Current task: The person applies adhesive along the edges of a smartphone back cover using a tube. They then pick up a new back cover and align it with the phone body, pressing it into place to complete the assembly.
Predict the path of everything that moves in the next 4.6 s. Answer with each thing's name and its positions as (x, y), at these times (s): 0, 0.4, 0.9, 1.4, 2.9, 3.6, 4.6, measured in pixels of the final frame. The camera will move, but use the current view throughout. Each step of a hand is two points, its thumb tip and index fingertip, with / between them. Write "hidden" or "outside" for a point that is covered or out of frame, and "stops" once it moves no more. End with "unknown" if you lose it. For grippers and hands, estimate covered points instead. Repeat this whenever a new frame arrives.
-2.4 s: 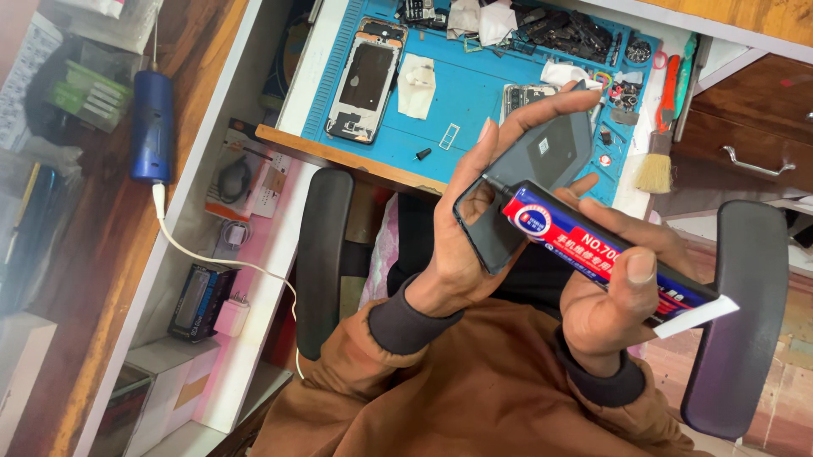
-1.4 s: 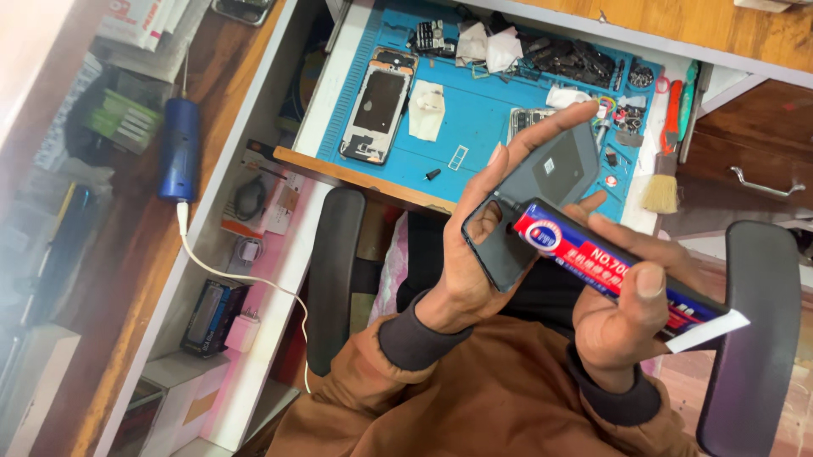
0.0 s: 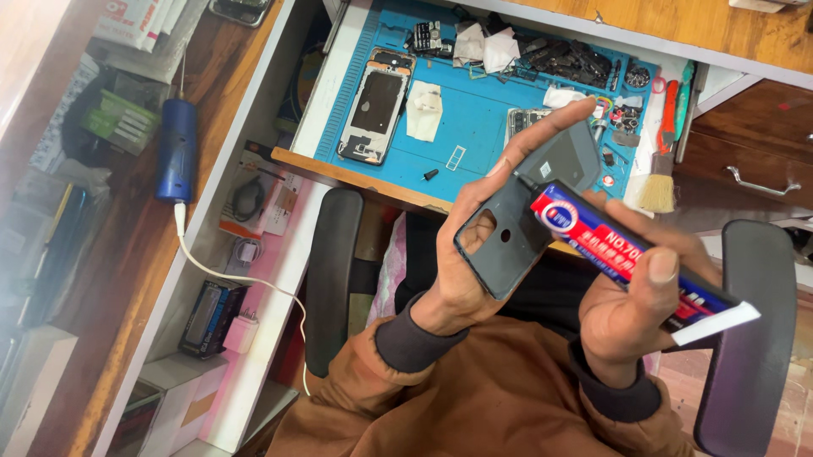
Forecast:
red and blue adhesive tube: (631, 259) (631, 259) (626, 264) (634, 257) (643, 255) (663, 247) (677, 235)
left hand: (492, 161)/(570, 119) (486, 158)/(561, 113) (484, 156)/(558, 105) (487, 158)/(561, 103) (489, 165)/(559, 109) (492, 166)/(561, 116) (490, 179)/(559, 114)
right hand: (660, 256)/(616, 225) (660, 265)/(611, 229) (653, 267)/(609, 232) (666, 255)/(624, 225) (679, 252)/(632, 220) (694, 245)/(666, 207) (706, 237)/(671, 198)

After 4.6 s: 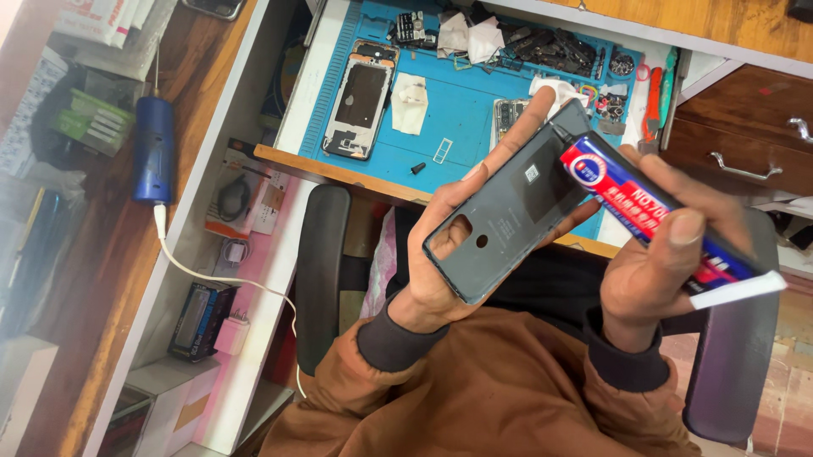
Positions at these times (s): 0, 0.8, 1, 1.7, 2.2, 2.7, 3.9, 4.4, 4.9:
dark gray phone back cover: (511, 201) (508, 203) (508, 202) (506, 198) (507, 198) (509, 196) (513, 247) (518, 245) (519, 243)
red and blue adhesive tube: (661, 218) (665, 213) (673, 211) (667, 214) (671, 204) (682, 199) (697, 199) (611, 255) (601, 262)
left hand: (471, 167)/(540, 99) (465, 170)/(542, 108) (469, 172)/(544, 106) (466, 166)/(544, 103) (469, 168)/(544, 108) (471, 166)/(549, 102) (439, 146)/(542, 151) (458, 159)/(550, 171) (459, 161)/(554, 165)
right hand: (689, 220)/(656, 182) (695, 214)/(660, 177) (697, 213)/(659, 177) (697, 210)/(663, 175) (700, 201)/(665, 170) (714, 197)/(679, 167) (749, 210)/(686, 182) (636, 252)/(601, 216) (620, 259)/(591, 221)

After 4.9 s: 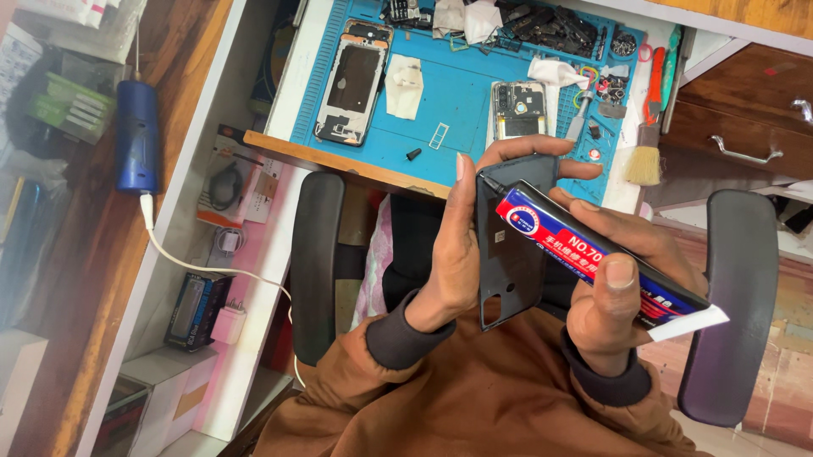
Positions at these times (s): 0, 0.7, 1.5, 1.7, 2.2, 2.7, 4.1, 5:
dark gray phone back cover: (514, 241) (507, 232) (506, 230) (507, 230) (505, 230) (504, 231) (508, 229) (503, 223)
red and blue adhesive tube: (600, 261) (596, 264) (608, 258) (608, 262) (605, 269) (623, 259) (632, 252) (611, 256)
left hand: (451, 155)/(551, 160) (448, 164)/(539, 150) (451, 172)/(539, 145) (455, 174)/(540, 146) (451, 175)/(538, 146) (456, 180)/(541, 147) (457, 180)/(547, 143) (428, 171)/(539, 121)
right hand: (620, 260)/(589, 218) (622, 266)/(593, 222) (633, 260)/(599, 223) (635, 267)/(600, 226) (631, 273)/(597, 230) (652, 266)/(611, 224) (657, 254)/(619, 221) (635, 258)/(606, 215)

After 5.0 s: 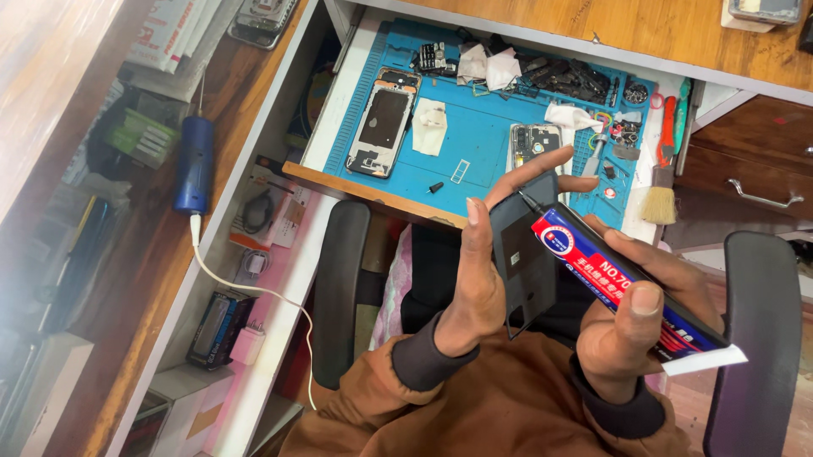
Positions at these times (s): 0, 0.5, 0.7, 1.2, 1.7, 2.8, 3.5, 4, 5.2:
dark gray phone back cover: (525, 251) (522, 247) (521, 245) (516, 246) (516, 248) (518, 251) (518, 249) (510, 226) (527, 212)
red and blue adhesive tube: (628, 286) (637, 277) (635, 279) (635, 272) (636, 269) (643, 269) (646, 263) (635, 198) (609, 286)
left hand: (457, 202)/(558, 160) (466, 203)/(554, 156) (469, 207)/(553, 156) (465, 206)/(547, 156) (464, 207)/(541, 155) (466, 211)/(543, 158) (467, 213)/(542, 158) (431, 247)/(426, 182) (489, 181)/(556, 161)
right hand: (650, 288)/(622, 248) (662, 282)/(627, 247) (666, 280)/(627, 247) (664, 271)/(627, 245) (662, 268)/(630, 240) (671, 269)/(639, 241) (673, 264)/(641, 239) (674, 202)/(629, 181) (635, 290)/(606, 250)

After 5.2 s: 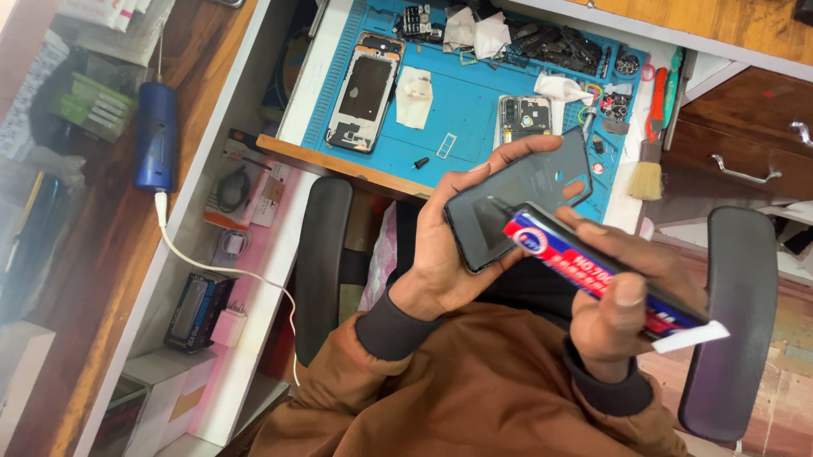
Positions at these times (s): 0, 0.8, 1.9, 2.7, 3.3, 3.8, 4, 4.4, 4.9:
red and blue adhesive tube: (605, 274) (560, 277) (574, 273) (571, 272) (576, 272) (570, 276) (566, 277) (574, 270) (573, 270)
left hand: (482, 163)/(551, 143) (486, 169)/(559, 145) (488, 170)/(557, 142) (482, 169)/(551, 138) (474, 157)/(549, 136) (474, 162)/(545, 135) (472, 163)/(542, 132) stops
right hand: (633, 279)/(601, 237) (573, 276)/(549, 233) (591, 275)/(562, 241) (588, 277)/(561, 240) (595, 276)/(567, 236) (591, 279)/(563, 243) (592, 277)/(566, 237) (596, 277)/(569, 241) (598, 272)/(570, 241)

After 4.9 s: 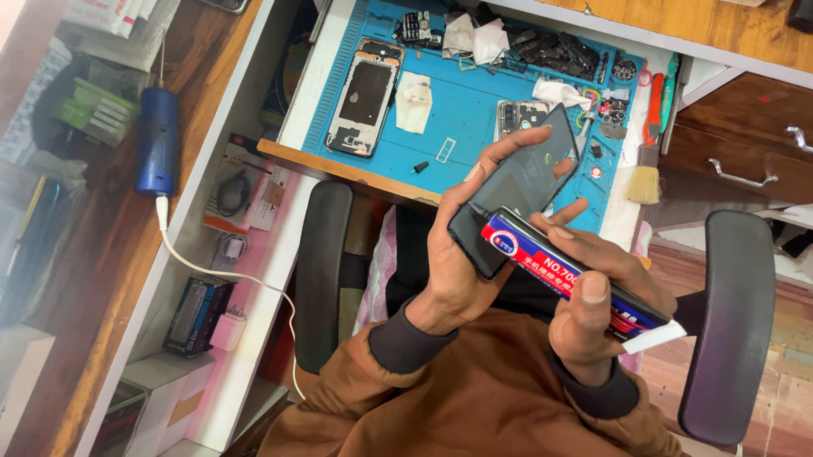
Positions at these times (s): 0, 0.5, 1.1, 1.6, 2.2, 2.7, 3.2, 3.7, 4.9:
dark gray phone back cover: (514, 190) (515, 192) (515, 191) (520, 195) (522, 198) (525, 201) (530, 205) stops
red and blue adhesive tube: (574, 272) (586, 259) (587, 258) (598, 258) (599, 260) (607, 256) (622, 254) (610, 258) (620, 260)
right hand: (600, 273)/(572, 242) (608, 262)/(579, 235) (611, 260)/(583, 231) (617, 261)/(593, 232) (619, 262)/(596, 228) (625, 261)/(605, 220) (641, 258)/(616, 225) (634, 256)/(608, 224) (643, 261)/(617, 225)

